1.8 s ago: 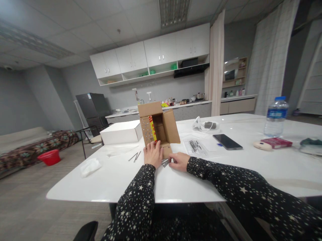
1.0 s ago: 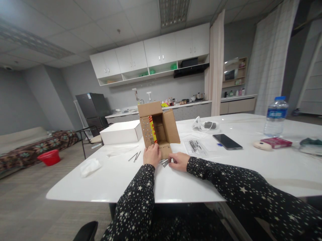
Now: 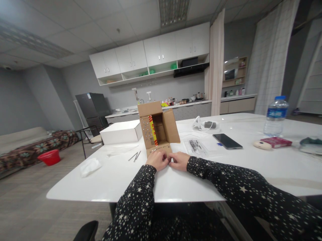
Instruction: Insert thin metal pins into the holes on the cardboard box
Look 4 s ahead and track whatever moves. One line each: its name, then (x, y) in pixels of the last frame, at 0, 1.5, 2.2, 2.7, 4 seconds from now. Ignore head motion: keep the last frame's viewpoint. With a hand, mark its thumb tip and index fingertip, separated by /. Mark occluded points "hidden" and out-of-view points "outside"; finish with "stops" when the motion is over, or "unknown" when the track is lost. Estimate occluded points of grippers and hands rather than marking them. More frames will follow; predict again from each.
left hand: (167, 159)/(166, 160) (167, 159)/(167, 161) (166, 159)/(166, 160) (166, 158)/(165, 160) (165, 152)/(164, 153)

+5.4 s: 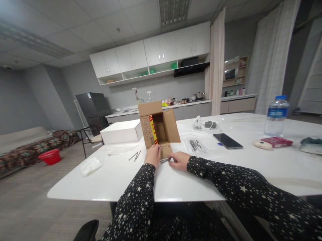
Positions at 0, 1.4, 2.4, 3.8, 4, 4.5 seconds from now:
left hand: (161, 147)/(162, 148) (157, 149)/(158, 149) (156, 148)/(157, 147) (168, 157)/(166, 159) stops

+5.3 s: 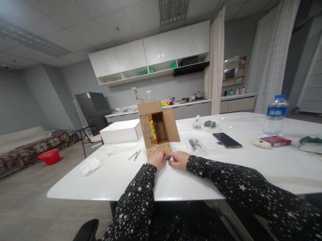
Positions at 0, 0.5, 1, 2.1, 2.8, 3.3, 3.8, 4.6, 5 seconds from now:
left hand: (165, 156)/(165, 158) (163, 149)/(163, 149) (161, 147)/(162, 146) (161, 149)/(161, 150) (158, 148)/(158, 148) stops

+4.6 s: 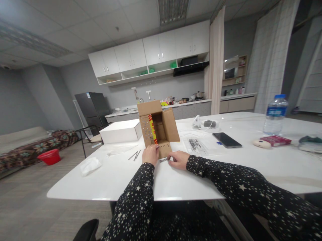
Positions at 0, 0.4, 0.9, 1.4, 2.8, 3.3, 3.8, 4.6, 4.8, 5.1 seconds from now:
left hand: (158, 148)/(159, 148) (157, 149)/(158, 148) (156, 147)/(157, 148) (157, 149)/(158, 148) (158, 148)/(158, 147) (159, 146)/(159, 146) (157, 146)/(158, 146) (160, 150)/(160, 150) (164, 154)/(165, 156) (165, 157)/(164, 159)

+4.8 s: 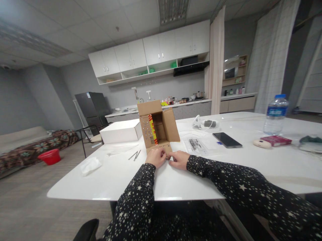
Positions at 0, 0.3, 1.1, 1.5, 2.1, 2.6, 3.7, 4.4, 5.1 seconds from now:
left hand: (165, 154)/(165, 156) (165, 157)/(165, 159) (166, 159)/(165, 160) (166, 159)/(165, 159) (165, 158)/(165, 159) (165, 157)/(165, 158) (162, 146)/(163, 146) (163, 149)/(164, 147) (161, 147)/(162, 145)

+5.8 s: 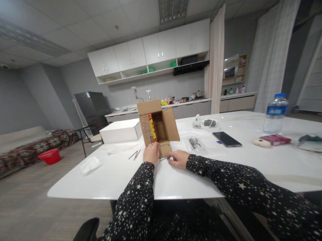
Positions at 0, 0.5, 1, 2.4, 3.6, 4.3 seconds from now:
left hand: (158, 146)/(159, 146) (158, 147)/(159, 146) (159, 146)/(160, 146) (157, 148)/(158, 148) (160, 151)/(160, 151) (166, 157)/(166, 158)

